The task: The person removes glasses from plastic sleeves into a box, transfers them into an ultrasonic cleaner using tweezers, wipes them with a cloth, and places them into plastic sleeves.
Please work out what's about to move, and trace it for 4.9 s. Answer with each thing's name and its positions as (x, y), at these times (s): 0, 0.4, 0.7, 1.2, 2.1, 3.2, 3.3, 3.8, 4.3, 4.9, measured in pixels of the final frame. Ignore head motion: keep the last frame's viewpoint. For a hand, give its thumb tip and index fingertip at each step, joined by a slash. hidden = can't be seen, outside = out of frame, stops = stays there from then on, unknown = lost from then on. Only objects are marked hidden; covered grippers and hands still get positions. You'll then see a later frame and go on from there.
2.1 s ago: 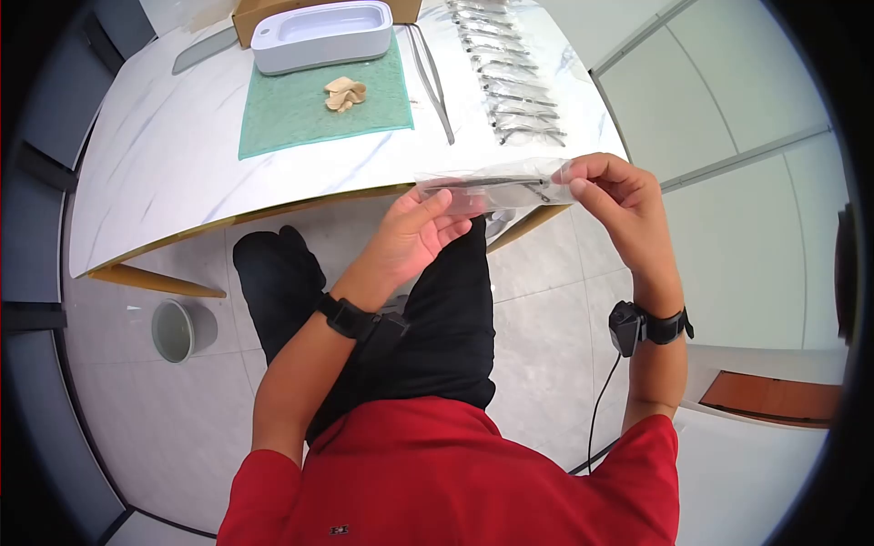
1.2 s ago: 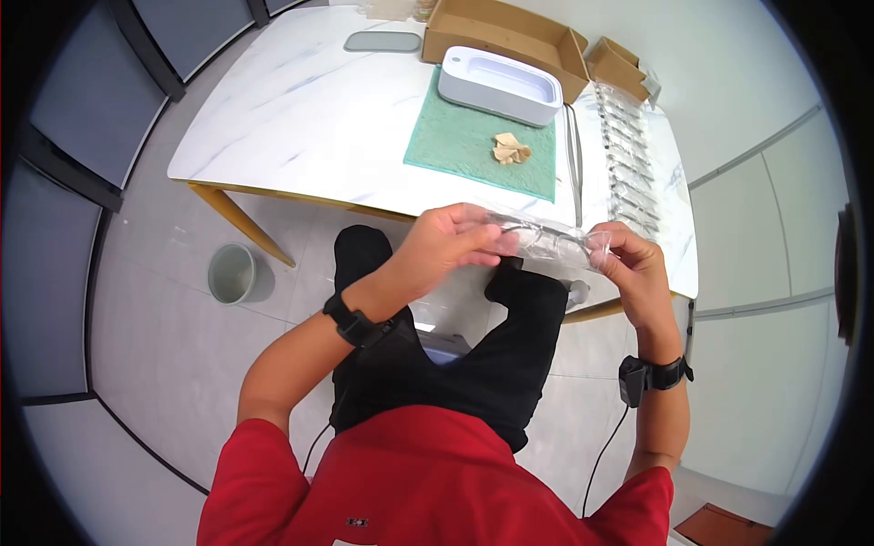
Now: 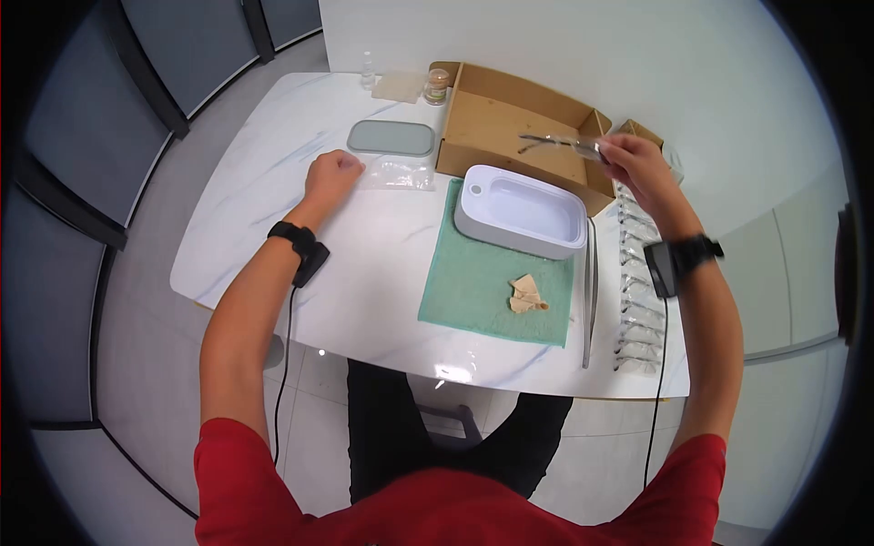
thin dark-framed glasses: (563, 143) (503, 123) (494, 109) (488, 107) (490, 99) stops
thin dark-framed glasses: (638, 362) (638, 362) (638, 362) (638, 362) (638, 362) (638, 362) (638, 362) (668, 380) (597, 405) (570, 401)
clear plastic sleeve: (638, 362) (638, 362) (638, 362) (638, 362) (638, 362) (644, 367) (642, 367) (681, 396) (611, 419) (581, 413)
left hand: (361, 169)/(354, 169) (358, 176)/(344, 153) (372, 197)/(376, 169) (377, 203)/(379, 173) (379, 191)/(377, 165) (373, 181)/(375, 153) (389, 183)/(393, 156) (537, 408)/(553, 374) (550, 412)/(562, 392) (534, 408)/(545, 391)
right hand: (605, 145)/(598, 147) (533, 116)/(532, 118) (517, 108)/(518, 108) (507, 104)/(507, 100) (521, 111)/(514, 108) (669, 367)/(668, 366) (666, 366)/(666, 367) (693, 389)/(696, 391) (654, 423)/(653, 414) (623, 417)/(616, 409)

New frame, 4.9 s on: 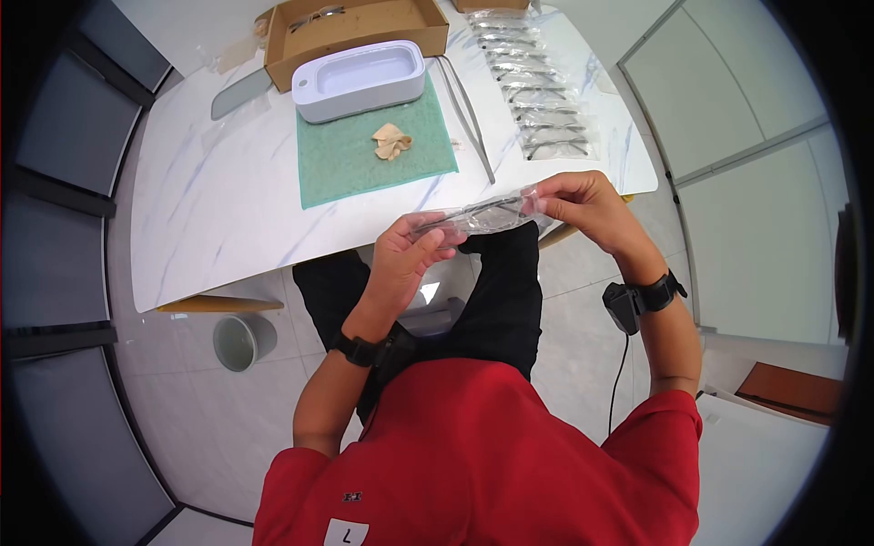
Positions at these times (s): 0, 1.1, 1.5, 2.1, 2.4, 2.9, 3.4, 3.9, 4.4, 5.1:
thin dark-framed glasses: (478, 216) (477, 223) (479, 224) (478, 231) (480, 230) (477, 230) (473, 229) (497, 183) (475, 190) (358, 4)
clear plastic sleeve: (481, 216) (477, 223) (479, 225) (475, 231) (477, 230) (474, 230) (470, 229) (325, 205) (236, 140) (240, 137)
left hand: (434, 235)/(441, 216) (441, 235)/(447, 219) (440, 238)/(444, 222) (437, 247)/(442, 227) (440, 248)/(444, 229) (435, 246)/(438, 230) (426, 243)/(432, 229) (267, 220)/(273, 210) (209, 152)/(215, 151) (219, 185)/(200, 167)
right hand: (540, 204)/(526, 198) (529, 215)/(522, 203) (532, 212)/(525, 197) (533, 220)/(524, 202) (534, 215)/(529, 199) (535, 219)/(528, 198) (529, 212)/(528, 200) (550, 187)/(550, 180) (530, 190)/(531, 183) outside

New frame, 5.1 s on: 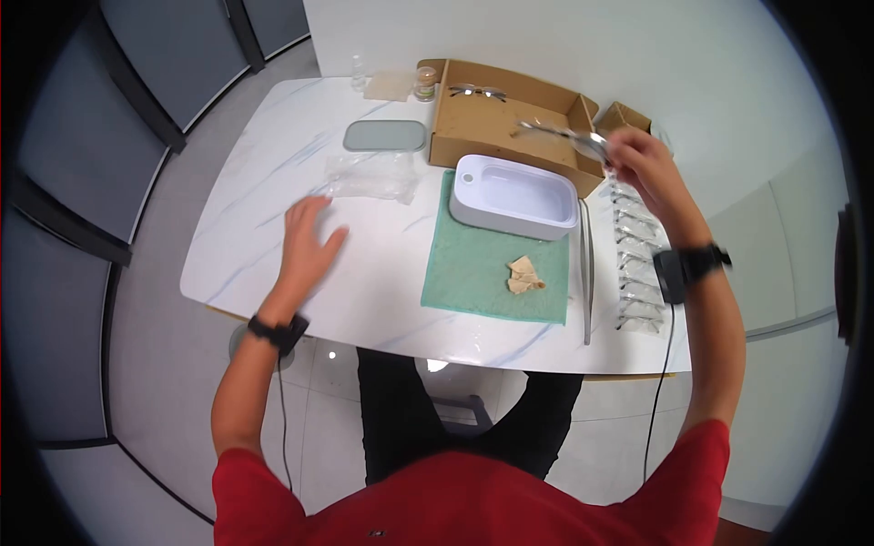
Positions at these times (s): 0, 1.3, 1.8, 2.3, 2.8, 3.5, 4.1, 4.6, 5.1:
thin dark-framed glasses: (563, 136) (477, 98) stops
thin dark-framed glasses: (639, 322) (639, 322) (639, 322) (639, 324) (664, 379) (593, 386) (574, 395) (590, 384) (612, 353)
clear plastic sleeve: (639, 322) (639, 322) (639, 322) (640, 324) (661, 371) (588, 380) (569, 387) (570, 377) (375, 255)
left hand: (341, 233)/(327, 202) (343, 296)/(327, 274) (337, 294)/(332, 277) (332, 298)/(329, 283) (533, 420)/(543, 381) (537, 384)/(549, 371) (541, 390)/(551, 379) (530, 388)/(534, 374) (327, 272)/(334, 259)
right hand: (612, 147)/(610, 148) (507, 84)/(509, 83) (685, 282)/(682, 283) (665, 330)/(665, 333) (693, 361)/(694, 361) (634, 383)/(627, 380) (609, 390)/(605, 381) (628, 374)/(626, 369) (647, 358)/(646, 350)

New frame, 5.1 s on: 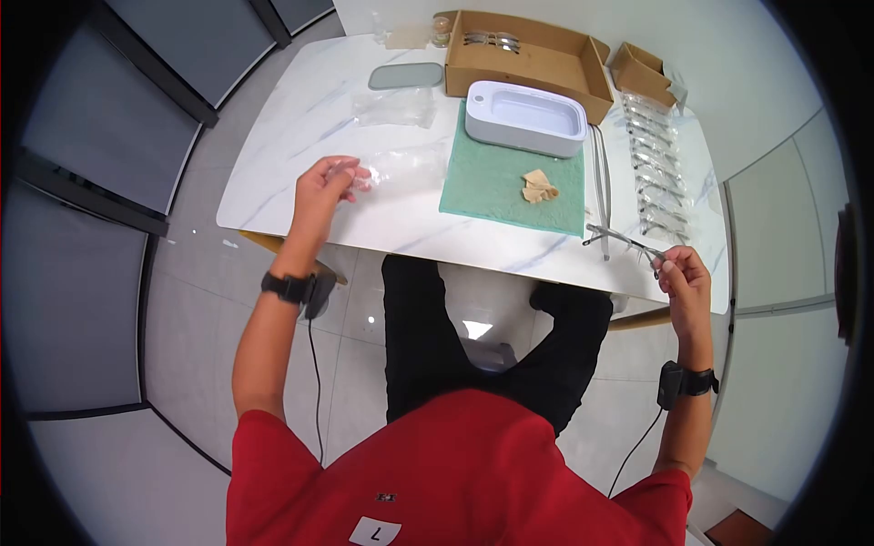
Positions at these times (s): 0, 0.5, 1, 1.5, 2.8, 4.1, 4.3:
thin dark-framed glasses: (624, 243) (608, 242) (599, 198) (518, 49) (492, 50) stops
clear plastic sleeve: (396, 167) (393, 126) stops
thin dark-framed glasses: (664, 229) (664, 229) (664, 229) (664, 229) (664, 229) (652, 252) (616, 260)
clear plastic sleeve: (664, 229) (664, 229) (664, 229) (664, 229) (664, 229) (651, 249) (616, 260)
left hand: (349, 172)/(356, 163) (366, 122)/(363, 119) (394, 147)/(388, 127) (396, 181)/(392, 141) (383, 209)/(380, 193) (566, 283)/(562, 249) (571, 275)/(576, 250)
right hand: (666, 264)/(665, 257) (650, 258)/(651, 254) (648, 214)/(647, 212) (551, 44)/(551, 45) (641, 89)/(637, 90) (699, 251)/(701, 252) (670, 256)/(670, 257)

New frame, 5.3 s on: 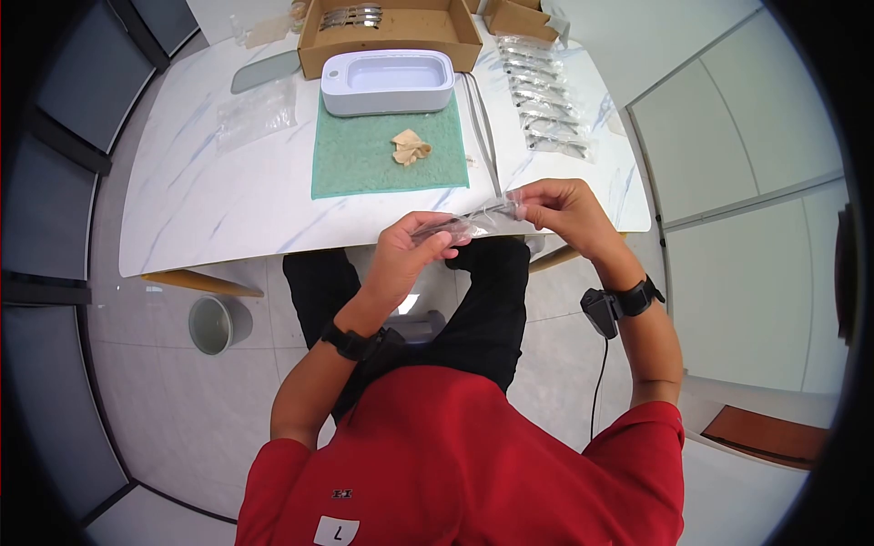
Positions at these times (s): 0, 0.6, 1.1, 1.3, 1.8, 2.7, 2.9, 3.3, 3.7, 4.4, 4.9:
thin dark-framed glasses: (474, 221) (472, 229) (476, 230) (475, 232) (484, 228) (484, 220) (505, 192) (482, 193) (481, 192) (364, 11) (347, 29)
clear plastic sleeve: (474, 222) (472, 230) (476, 231) (475, 233) (478, 230) (462, 229) (348, 219) (252, 146) stops
left hand: (445, 235)/(451, 217) (438, 244)/(441, 225) (433, 247)/(438, 227) (435, 246)/(441, 220) (434, 246)/(444, 227) (393, 241)/(404, 231) (284, 229)/(293, 217) (221, 153)/(224, 149) (227, 144)/(219, 141) (254, 214)/(234, 189) (258, 205)/(240, 197)
right hand: (520, 210)/(510, 201) (525, 216)/(519, 207) (530, 220)/(519, 207) (531, 223)/(518, 206) (529, 221)/(521, 217) (535, 212)/(531, 203) (556, 196)/(552, 186) (536, 194)/(532, 184) (532, 191)/(529, 184) (399, 2)/(401, 2) (375, 24)/(376, 24)

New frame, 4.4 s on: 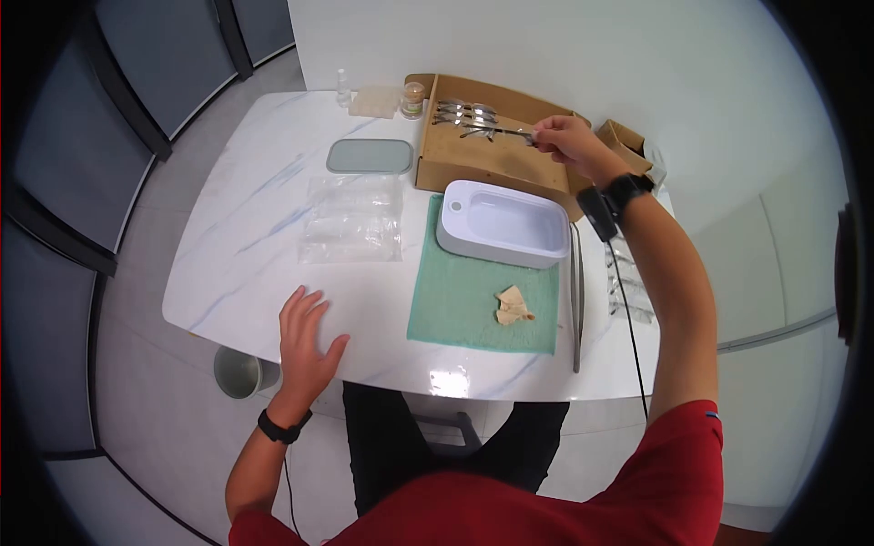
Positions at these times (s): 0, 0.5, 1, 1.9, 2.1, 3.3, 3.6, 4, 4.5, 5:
thin dark-framed glasses: (497, 132) (463, 133) stops
thin dark-framed glasses: (631, 310) (631, 310) (631, 310) (630, 310) (634, 315) (586, 408) (575, 411) (557, 413) (581, 382) (572, 390)
clear plastic sleeve: (631, 310) (631, 310) (631, 310) (632, 310) (636, 316) (586, 409) (575, 412) (552, 414) (419, 341) (345, 256)
left hand: (343, 337)/(327, 306) (354, 336)/(331, 315) (353, 334)/(333, 317) (334, 330)/(333, 323) (335, 339)/(335, 332) (534, 413)/(542, 398) (539, 415)/(545, 402) (527, 419)/(531, 401) (366, 365)/(367, 351) (314, 261)/(307, 251)
right hand: (535, 133)/(535, 133) (492, 136)/(492, 135) (514, 123)/(513, 122) (658, 319)/(658, 320) (667, 321)/(667, 324) (631, 409)/(622, 401) (613, 411)/(607, 396) (600, 406)/(595, 397) (622, 386)/(618, 378) (615, 391)/(613, 387)

